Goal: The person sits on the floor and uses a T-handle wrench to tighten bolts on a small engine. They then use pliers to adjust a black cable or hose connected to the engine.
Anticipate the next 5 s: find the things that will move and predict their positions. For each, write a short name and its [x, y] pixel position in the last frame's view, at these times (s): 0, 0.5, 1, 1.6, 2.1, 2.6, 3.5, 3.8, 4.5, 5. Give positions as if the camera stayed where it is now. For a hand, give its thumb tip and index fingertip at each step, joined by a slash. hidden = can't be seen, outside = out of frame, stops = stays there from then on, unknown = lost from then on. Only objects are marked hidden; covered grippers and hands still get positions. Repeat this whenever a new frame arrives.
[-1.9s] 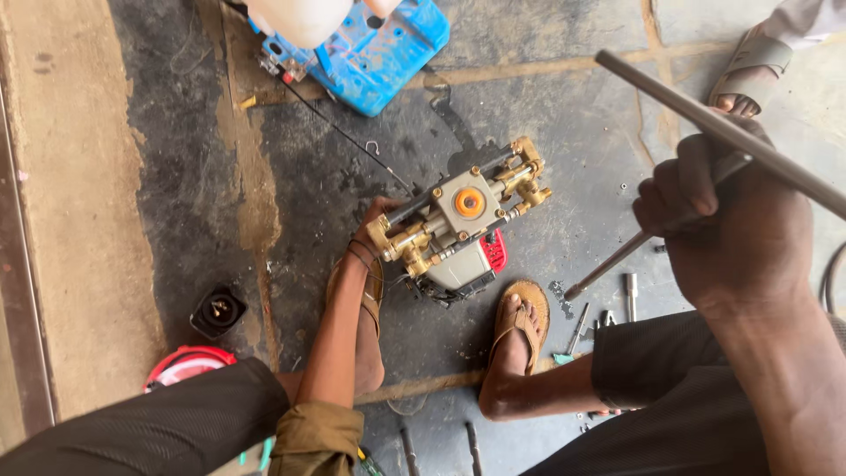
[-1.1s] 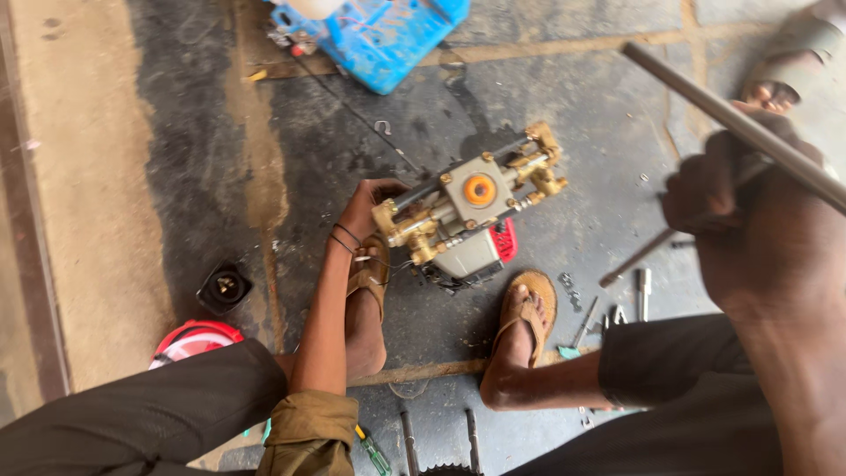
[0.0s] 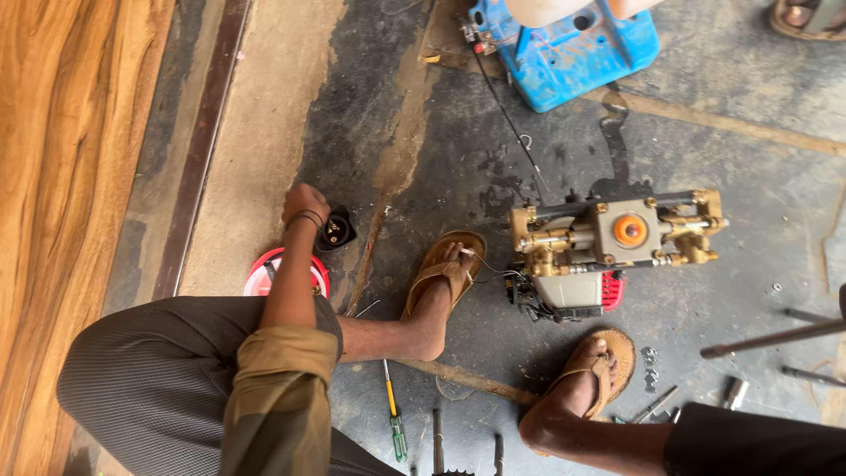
small engine with brass pump and orange cap: [608, 251] [602, 237] [550, 243] [603, 219] [683, 237] [667, 227] [565, 244] [577, 231] [574, 222] [579, 230]
T-handle socket wrench: [780, 338] outside outside outside outside outside hidden hidden hidden hidden
small steel spanner: hidden hidden outside outside [596, 473] [573, 413] [527, 293] [501, 273] [440, 227] [449, 219]
left hand: [324, 204]/[322, 200] [595, 236]/[587, 152] [532, 233]/[556, 164] [513, 264]/[541, 267] [580, 287]/[604, 223] [555, 273]/[572, 186] [485, 245]/[506, 157] [487, 245]/[507, 157] [487, 247]/[504, 165] [491, 248]/[503, 171]
right hand: outside/[837, 240] outside outside [699, 441]/[703, 452] outside [607, 471]/[608, 463] [517, 327]/[514, 316] [428, 260]/[456, 239] [459, 246]/[486, 232] [481, 237]/[483, 229]

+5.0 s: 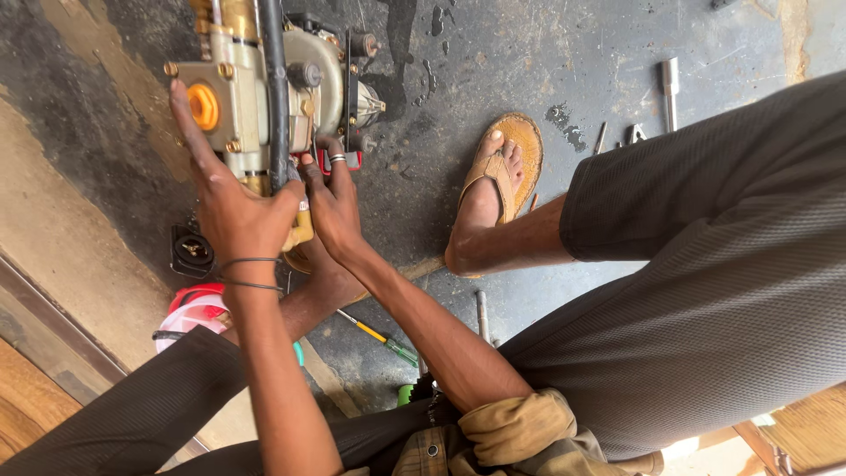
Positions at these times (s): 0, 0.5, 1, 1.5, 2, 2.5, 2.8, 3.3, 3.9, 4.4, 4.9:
small engine with brass pump and orange cap: [271, 106] [274, 104] [276, 113] [255, 126] [266, 107] [262, 113] [268, 114] [266, 118] [269, 124] [273, 122] [265, 106]
small steel spanner: [313, 143] [313, 140] [308, 144] [303, 149] [298, 153] [294, 161] hidden hidden hidden hidden hidden
left hand: [294, 174]/[170, 94] [292, 175]/[172, 95] [298, 175]/[177, 103] [240, 192]/[146, 100] [272, 173]/[165, 90] [277, 170]/[168, 104] [283, 171]/[167, 105] [288, 167]/[171, 113] [274, 170]/[169, 109] [274, 177]/[172, 101] [243, 169]/[169, 80]
right hand: [306, 157]/[311, 143] [308, 157]/[302, 160] [316, 158]/[304, 186] [331, 182]/[330, 208] [280, 183]/[292, 159] [280, 181]/[293, 161] [283, 174]/[285, 173] [288, 172]/[268, 181] [288, 168]/[268, 180] [290, 176]/[270, 194] [312, 156]/[314, 177]

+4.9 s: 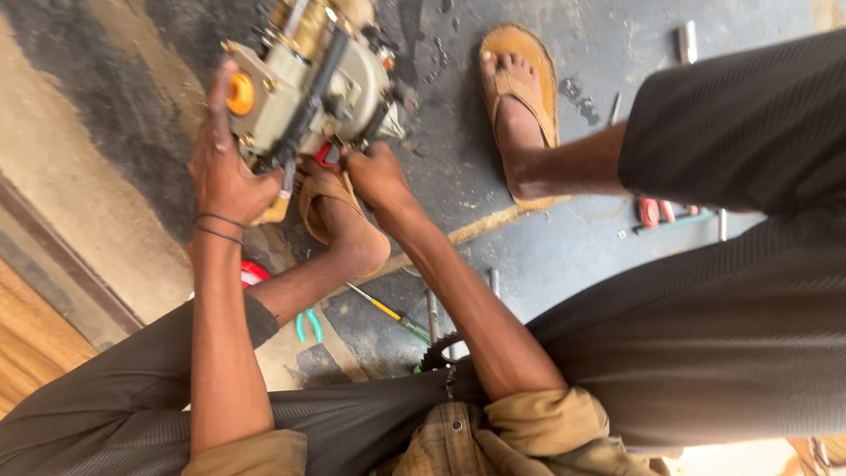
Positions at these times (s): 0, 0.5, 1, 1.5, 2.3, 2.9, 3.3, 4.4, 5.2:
small engine with brass pump and orange cap: [311, 93] [323, 98] [327, 104] [323, 100] [309, 101] [327, 98] [324, 100] [319, 107] [323, 110]
small steel spanner: hidden [331, 180] [326, 170] [323, 163] [328, 163] [333, 163] [331, 164] [326, 164] [327, 178]
left hand: [286, 155]/[228, 65] [287, 164]/[249, 65] [302, 166]/[246, 72] [296, 164]/[246, 61] [288, 164]/[232, 69] [302, 157]/[246, 60] [305, 155]/[243, 65] [298, 164]/[242, 66] [299, 173]/[246, 74]
right hand: [347, 146]/[348, 167] [320, 201]/[324, 195] [315, 183]/[317, 177] [314, 174]/[314, 165] [359, 160]/[350, 178] [321, 181]/[324, 171] [306, 176]/[319, 146] [316, 172]/[312, 183] [319, 190]/[332, 169]

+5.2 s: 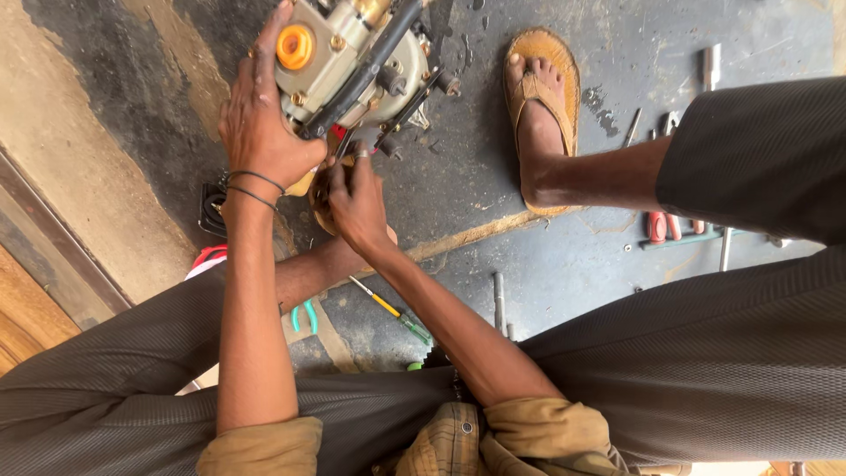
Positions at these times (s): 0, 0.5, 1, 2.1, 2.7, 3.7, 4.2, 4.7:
right hand: [334, 157]/[348, 137] [317, 135]/[328, 109] [318, 133]/[327, 115] [336, 148]/[339, 140] [317, 128]/[323, 109] [335, 154]/[340, 141] [325, 149]/[329, 125] [317, 138]/[333, 109]

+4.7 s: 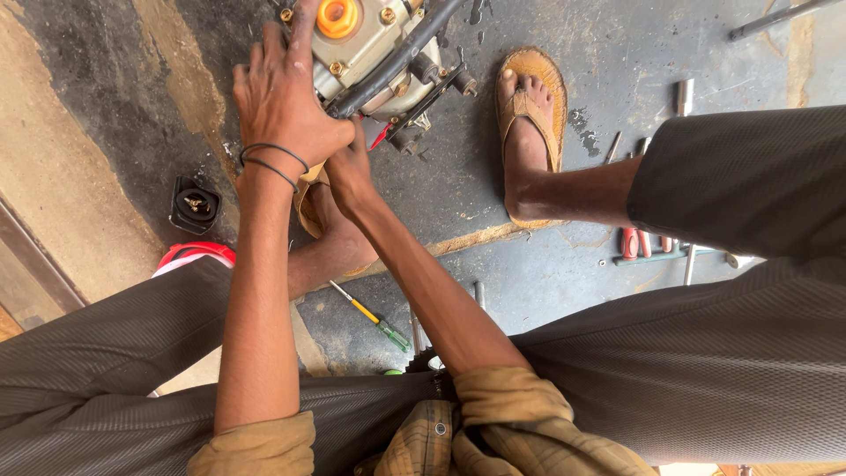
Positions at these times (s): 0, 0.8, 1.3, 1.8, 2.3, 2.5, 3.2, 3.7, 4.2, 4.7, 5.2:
small steel spanner: hidden hidden [357, 134] hidden hidden hidden [347, 149] [351, 148] [355, 147] [359, 145] [360, 131]
left hand: [346, 117]/outside [336, 122]/[306, 14] [333, 126]/[307, 6] [337, 126]/[307, 4] [336, 125]/outside [334, 120]/[307, 3] [336, 122]/[307, 5] [338, 125]/[309, 3] [333, 120]/[308, 15] [333, 119]/[302, 9] [332, 129]/outside
right hand: [318, 129]/[336, 103] [414, 139]/[405, 140] [334, 157]/[336, 152] [322, 148]/[323, 137] [323, 136]/[317, 134] [405, 148]/[391, 155] [331, 166]/[333, 153] [312, 135]/[309, 129] [409, 143]/[391, 153] [343, 170]/[350, 161] [338, 143]/[339, 124]

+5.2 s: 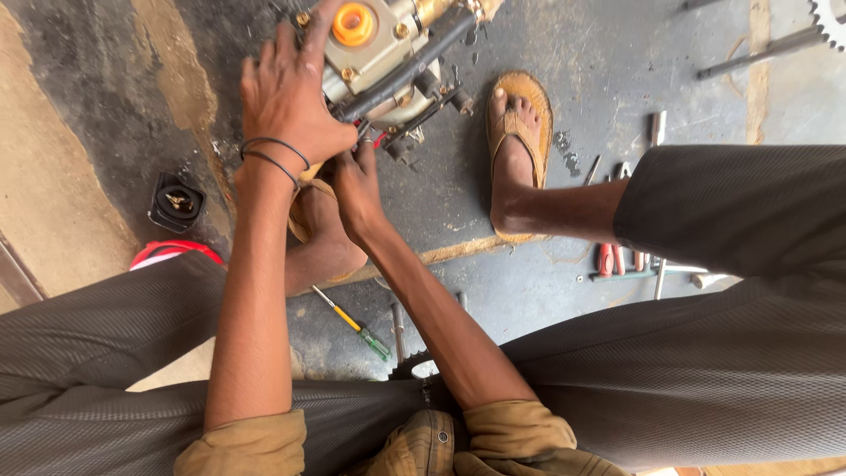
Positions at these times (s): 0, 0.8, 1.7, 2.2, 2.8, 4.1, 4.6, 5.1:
small engine with brass pump and orange cap: [394, 63] [394, 65] [398, 63] [397, 70] [382, 73] [387, 73] [381, 49] [353, 69]
small steel spanner: [362, 132] [376, 148] [373, 126] hidden hidden hidden hidden hidden
left hand: [340, 127]/outside [339, 125]/outside [349, 123]/outside [346, 124]/[331, 4] [339, 118]/[318, 15] [339, 129]/[328, 9] [342, 123]/outside [313, 131]/[289, 3]
right hand: [340, 143]/[341, 125] [374, 155]/[375, 150] [348, 146]/[361, 126] [332, 139]/[331, 125] [398, 146]/[382, 154] [315, 123]/[314, 118] [373, 150]/[370, 155] [394, 133]/[397, 135]

